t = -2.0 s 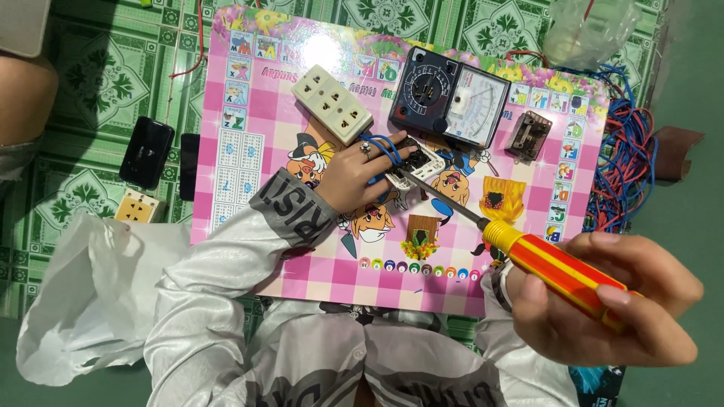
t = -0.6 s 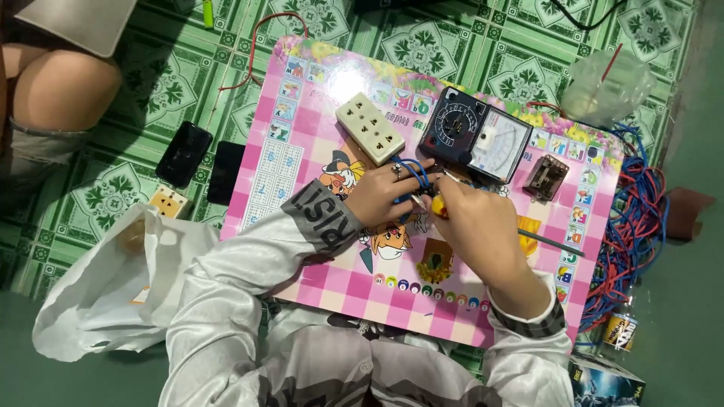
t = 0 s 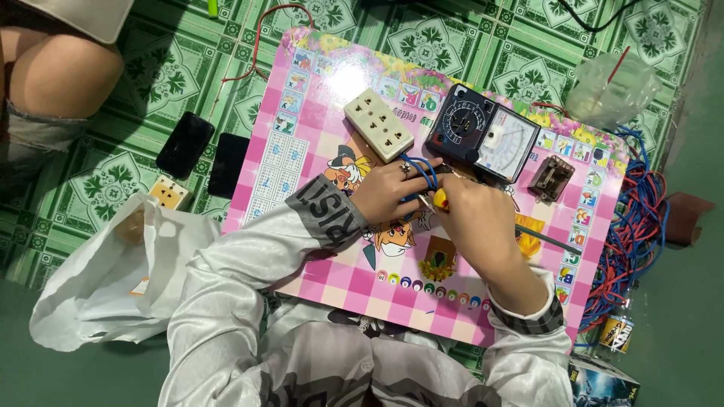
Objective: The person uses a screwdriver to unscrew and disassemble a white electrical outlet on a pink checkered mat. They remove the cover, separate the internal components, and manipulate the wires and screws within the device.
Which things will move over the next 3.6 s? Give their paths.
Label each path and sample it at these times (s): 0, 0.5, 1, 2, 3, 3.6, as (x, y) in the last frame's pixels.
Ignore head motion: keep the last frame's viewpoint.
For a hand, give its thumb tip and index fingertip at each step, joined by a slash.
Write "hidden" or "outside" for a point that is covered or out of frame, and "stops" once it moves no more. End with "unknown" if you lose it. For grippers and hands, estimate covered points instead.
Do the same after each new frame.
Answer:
red and yellow screwdriver: (481, 213) (481, 199) (477, 177) (522, 112) (459, 236) (451, 209)
open white electrical outlet: (431, 192) (436, 191) (436, 190) (451, 187) (418, 217) (420, 220)
left hand: (431, 198)/(438, 184) (429, 197)/(433, 186) (432, 195)/(430, 181) (420, 193)/(449, 173) (409, 238)/(409, 217) (409, 229)/(418, 212)
right hand: (444, 212)/(445, 187) (456, 212)/(439, 183) (461, 194)/(436, 184) (481, 114)/(494, 115) (419, 220)/(423, 213) (427, 206)/(434, 204)

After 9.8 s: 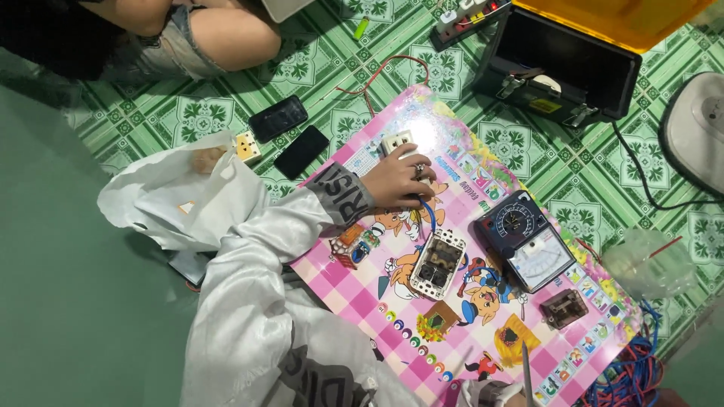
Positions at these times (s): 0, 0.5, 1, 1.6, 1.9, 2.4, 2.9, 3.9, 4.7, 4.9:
red and yellow screwdriver: hidden hidden outside outside (538, 396) (519, 362) (507, 360) (509, 353) (521, 351) (517, 353)
cream three-socket power strip with wires: (407, 157) (408, 158) (406, 163) (403, 163) (403, 163) (406, 163) (409, 166) (411, 167) (421, 169) (416, 170)
left hand: (428, 205)/(429, 194) (430, 206)/(431, 195) (428, 209)/(432, 201) (426, 206)/(432, 200) (427, 203)/(433, 197) (425, 206)/(432, 200) (425, 206)/(430, 200) (420, 185)/(415, 201) (427, 197)/(426, 200) (419, 190)/(418, 202)

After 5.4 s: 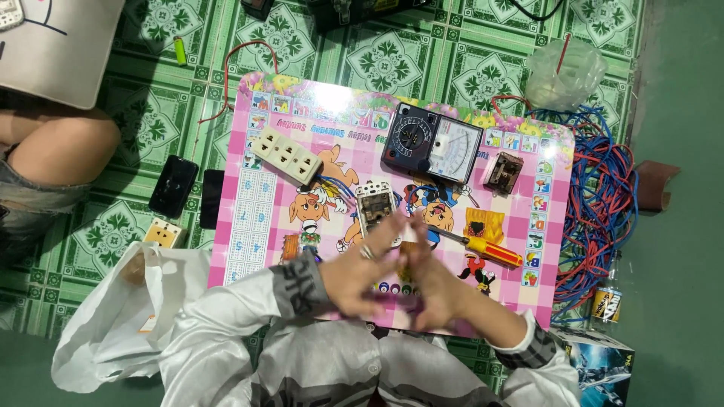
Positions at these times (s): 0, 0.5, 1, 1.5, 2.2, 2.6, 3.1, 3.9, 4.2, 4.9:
left hand: (385, 312)/(401, 252) (378, 379)/(389, 299) outside/(397, 325) (392, 398)/(438, 346) (406, 369)/(432, 314) (414, 386)/(464, 356) (380, 332)/(391, 330) (339, 177)/(338, 170) (343, 183)/(339, 172) (342, 185)/(335, 179)
right hand: (418, 335)/(417, 256) (398, 377)/(390, 292) (403, 402)/(358, 342) (418, 328)/(431, 248) (438, 317)/(456, 246) (426, 227)/(371, 275) (408, 266)/(371, 296) (455, 223)/(433, 213) (365, 244)/(397, 199) (420, 212)/(424, 190)

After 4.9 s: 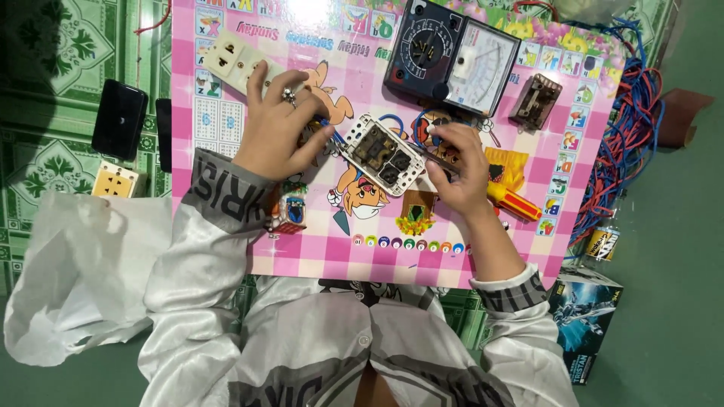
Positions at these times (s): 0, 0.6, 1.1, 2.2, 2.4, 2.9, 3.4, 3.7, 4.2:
open white electrical outlet: (382, 156) (385, 153) (376, 128) (369, 126) (371, 127) (382, 135) stops
cream three-socket power strip with wires: (249, 71) (253, 73) (264, 116) (255, 115) (254, 115) (257, 118) (266, 122) (271, 125) (269, 127)
left hand: (332, 127)/(321, 118) (322, 126)/(318, 118) (347, 145)/(335, 146) (341, 137)/(343, 129) (341, 134)/(343, 127) (340, 136)/(347, 132) (346, 141)/(356, 138) (350, 145)/(360, 141) (358, 161)/(358, 142)
right hand: (431, 162)/(437, 134) (389, 194)/(405, 147) (372, 173)/(396, 125) (367, 171)/(400, 125) (370, 173)/(411, 126) (384, 177)/(439, 136) (387, 184)/(442, 137) (389, 182)/(443, 135) (378, 184)/(434, 157)

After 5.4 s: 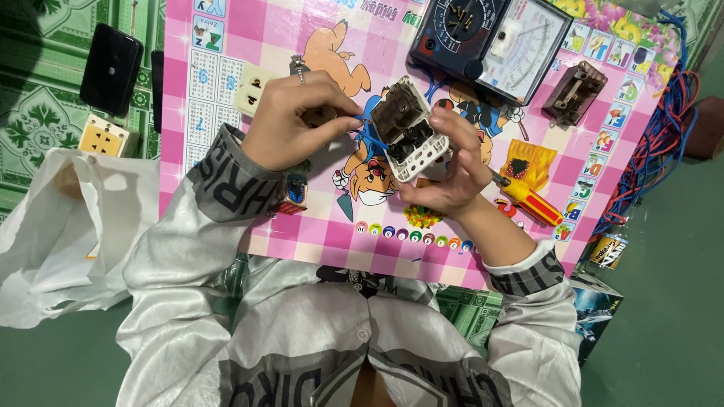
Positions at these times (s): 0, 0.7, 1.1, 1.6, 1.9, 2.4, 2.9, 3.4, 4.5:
open white electrical outlet: (409, 128) (411, 120) (404, 113) (402, 114) (397, 116) (393, 115) (396, 122) stops
left hand: (362, 123)/(358, 114) (374, 146)/(367, 136) (376, 149)/(370, 146) (372, 139)/(377, 122) (375, 130)/(374, 120) (378, 130)/(375, 131) (362, 128)/(371, 108) (366, 137)/(369, 131) (368, 135)/(372, 126)
right hand: (395, 184)/(461, 152) (390, 177)/(427, 168) (394, 162)/(461, 139) (407, 159)/(472, 109) (401, 166)/(464, 114) (396, 168)/(460, 127) (399, 173)/(458, 119) (400, 173)/(462, 117) (399, 178)/(461, 126)

